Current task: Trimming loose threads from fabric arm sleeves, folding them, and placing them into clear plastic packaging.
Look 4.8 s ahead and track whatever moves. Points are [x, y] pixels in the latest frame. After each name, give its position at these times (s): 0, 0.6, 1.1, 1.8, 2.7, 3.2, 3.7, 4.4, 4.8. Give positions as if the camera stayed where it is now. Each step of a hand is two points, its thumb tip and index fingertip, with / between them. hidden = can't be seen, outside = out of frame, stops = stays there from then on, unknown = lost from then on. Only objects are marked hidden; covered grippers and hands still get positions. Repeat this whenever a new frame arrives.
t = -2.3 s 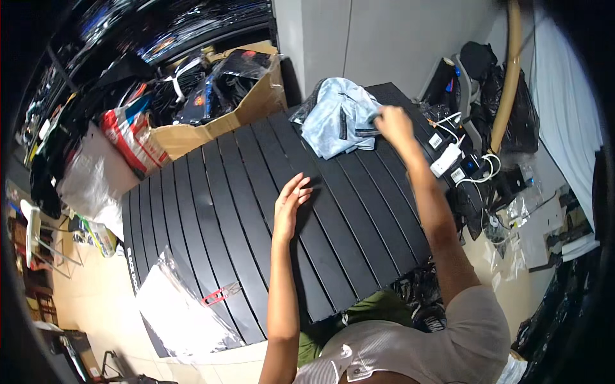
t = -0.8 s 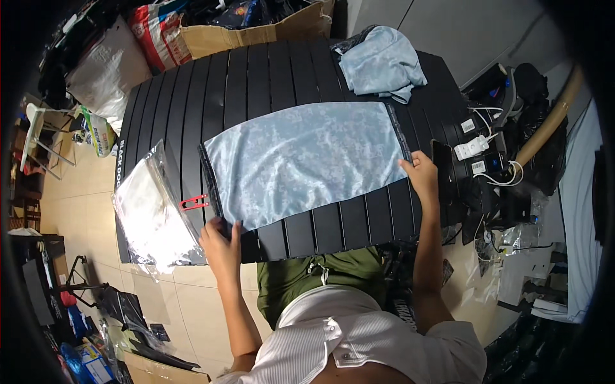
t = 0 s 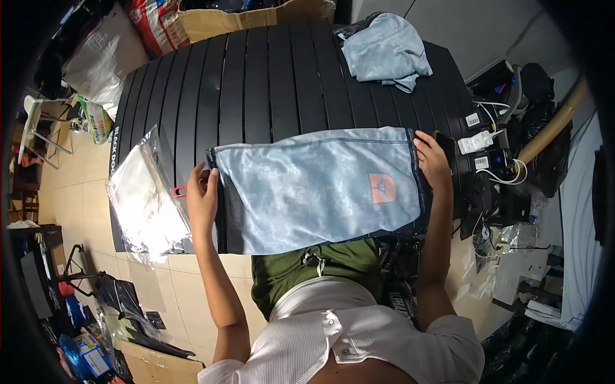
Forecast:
camouflage arm sleeve with light blue inside: [317, 190] [320, 190] [314, 189] [314, 189] [309, 193] [314, 192] [325, 179] stops
red thread snips: [183, 190] [169, 188] [192, 169] [196, 175] [427, 138] [391, 154] [310, 214] [329, 209] [317, 218]
left hand: [213, 171]/[204, 164] [198, 190]/[194, 176] [190, 169]/[187, 166] [188, 191]/[180, 180] [201, 171]/[199, 173] [242, 202]/[239, 185] [275, 216]/[274, 188] [276, 202]/[288, 193] [286, 213]/[283, 196]
right hand: [419, 141]/[414, 134] [421, 137]/[420, 129] [404, 152]/[401, 148] [316, 221]/[322, 189] [413, 136]/[424, 120] [390, 144]/[392, 130] [299, 235]/[316, 193] [325, 221]/[336, 205] [318, 228]/[329, 212]

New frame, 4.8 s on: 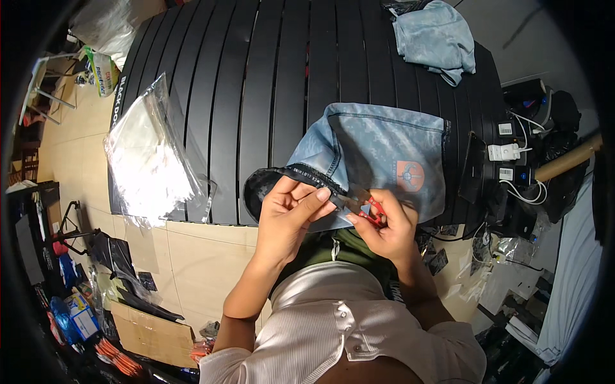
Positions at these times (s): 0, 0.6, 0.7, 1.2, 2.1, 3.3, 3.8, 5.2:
camouflage arm sleeve with light blue inside: [357, 158] [358, 159] [358, 157] [367, 154] [368, 158] [369, 155] [368, 154] [334, 166]
red thread snips: [365, 209] [394, 189] [400, 177] [401, 175] [398, 212] [370, 200] [380, 208] [464, 134]
left hand: [320, 193]/[318, 173] [314, 185]/[316, 182] [314, 181]/[309, 173] [345, 174]/[341, 171] [331, 174]/[343, 170] [346, 204]/[345, 173] [343, 202]/[340, 171] [208, 163]/[220, 153]
right hand: [351, 214]/[367, 198] [362, 196]/[376, 190] [368, 193]/[367, 181] [372, 199]/[367, 176] [369, 219]/[388, 206] [357, 210]/[377, 207] [364, 210]/[381, 207] [447, 132]/[450, 140]

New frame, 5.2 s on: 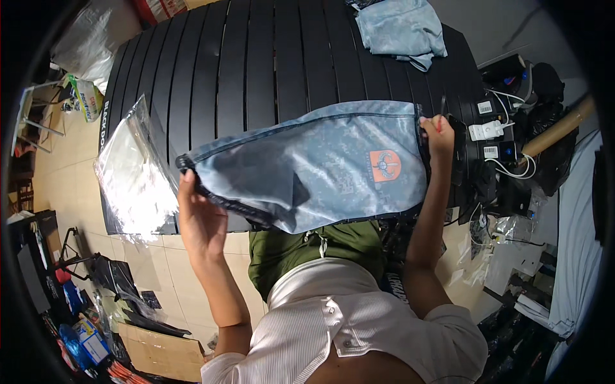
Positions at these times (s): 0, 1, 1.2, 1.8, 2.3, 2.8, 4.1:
camouflage arm sleeve with light blue inside: [312, 165] [312, 180] [312, 180] [283, 176] [282, 178] [274, 182] [277, 188]
red thread snips: [440, 117] [435, 136] [432, 148] [423, 164] [431, 165] [430, 185] [386, 200]
left hand: [186, 175]/[196, 165] [268, 204]/[255, 174] [280, 209]/[271, 180] [351, 200]/[358, 173] [378, 180]/[371, 185] [355, 174]/[361, 166] [355, 203]/[336, 136]
right hand: [423, 118]/[427, 125] [403, 145]/[427, 150] [400, 155]/[424, 160] [390, 176]/[417, 178] [397, 180]/[423, 181] [441, 170]/[423, 171] [374, 207]/[397, 207]

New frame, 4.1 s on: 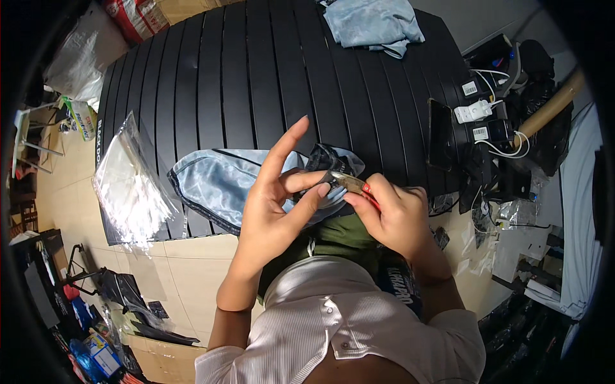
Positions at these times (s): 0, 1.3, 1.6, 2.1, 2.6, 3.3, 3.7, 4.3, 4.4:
camouflage arm sleeve with light blue inside: [245, 184] [238, 177] stops
red thread snips: [361, 190] [350, 184] [360, 185] [362, 182] [358, 183] [349, 192] [380, 142] [369, 133] [369, 136]
left hand: [323, 194]/[299, 129] [311, 188]/[289, 134] [305, 190]/[287, 136] [303, 188]/[287, 138] [306, 193]/[292, 142] [305, 196]/[289, 145] [291, 191]/[286, 150] [295, 188]/[288, 152] [299, 190]/[292, 152]
right hand: [350, 197]/[373, 196] [340, 195]/[362, 195] [344, 195]/[369, 194] [347, 192]/[369, 194] [344, 196]/[368, 198] [340, 199]/[364, 203] [368, 153]/[386, 163] [359, 162]/[364, 145] [331, 182]/[335, 161]

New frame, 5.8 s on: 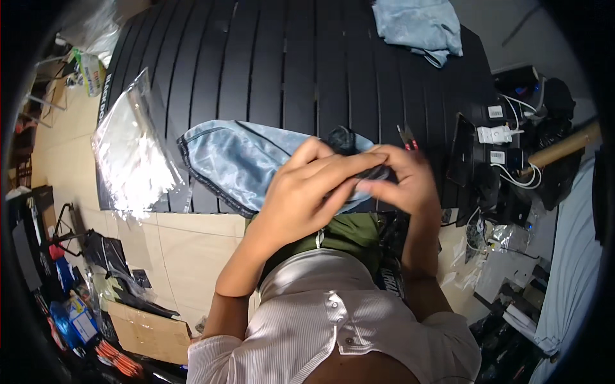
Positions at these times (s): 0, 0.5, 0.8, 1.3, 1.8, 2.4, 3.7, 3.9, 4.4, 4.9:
camouflage arm sleeve with light blue inside: [261, 163] [314, 157] [315, 127] [323, 123] [334, 126] [324, 127] [340, 129] [341, 130] [344, 130] [349, 126]
red thread snips: [409, 141] [409, 141] [409, 141] [409, 141] [419, 156] [469, 154] [376, 151] [378, 143] [372, 165] [411, 166]
left hand: [351, 183]/[368, 156] [207, 132]/[194, 135] [164, 117]/[171, 109] [164, 147]/[167, 137] [260, 152]/[273, 146] [261, 165]/[282, 155] [323, 168]/[332, 166] [325, 170]/[331, 185] [328, 170]/[327, 191] [305, 162]/[316, 162]
right hand: [369, 188]/[368, 157] [455, 122]/[444, 118] [479, 111]/[464, 102] [495, 97]/[495, 89] [414, 159]/[428, 157] [463, 159]/[468, 155] [358, 157]/[356, 163] [359, 153]/[356, 158] [350, 169]/[356, 159] [407, 148]/[407, 144]

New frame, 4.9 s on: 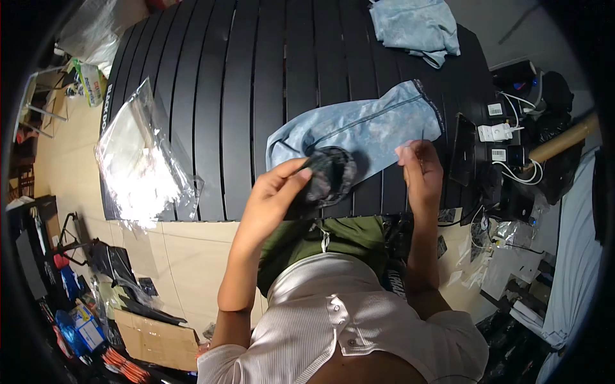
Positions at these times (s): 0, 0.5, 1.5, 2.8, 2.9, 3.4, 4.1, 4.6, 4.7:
camouflage arm sleeve with light blue inside: [346, 134] [363, 134] [301, 128] [283, 110] [283, 112] [307, 135] [286, 121] [311, 76] [312, 55]
red thread snips: [406, 170] [429, 169] stops
left hand: [305, 172]/[316, 172] [342, 163]/[332, 158] [230, 85]/[228, 88] [228, 132]/[219, 137] [223, 133]/[216, 135] [218, 134]/[197, 116] [136, 190]/[96, 151] [137, 110]/[142, 60] [119, 125]/[118, 75]
right hand: [403, 153]/[404, 148] [424, 173]/[437, 157] [335, 135]/[312, 115] [373, 110]/[380, 103] [372, 109]/[377, 103] [404, 111]/[406, 90] [480, 132]/[477, 118] [472, 79]/[468, 65] [491, 91]/[489, 77]

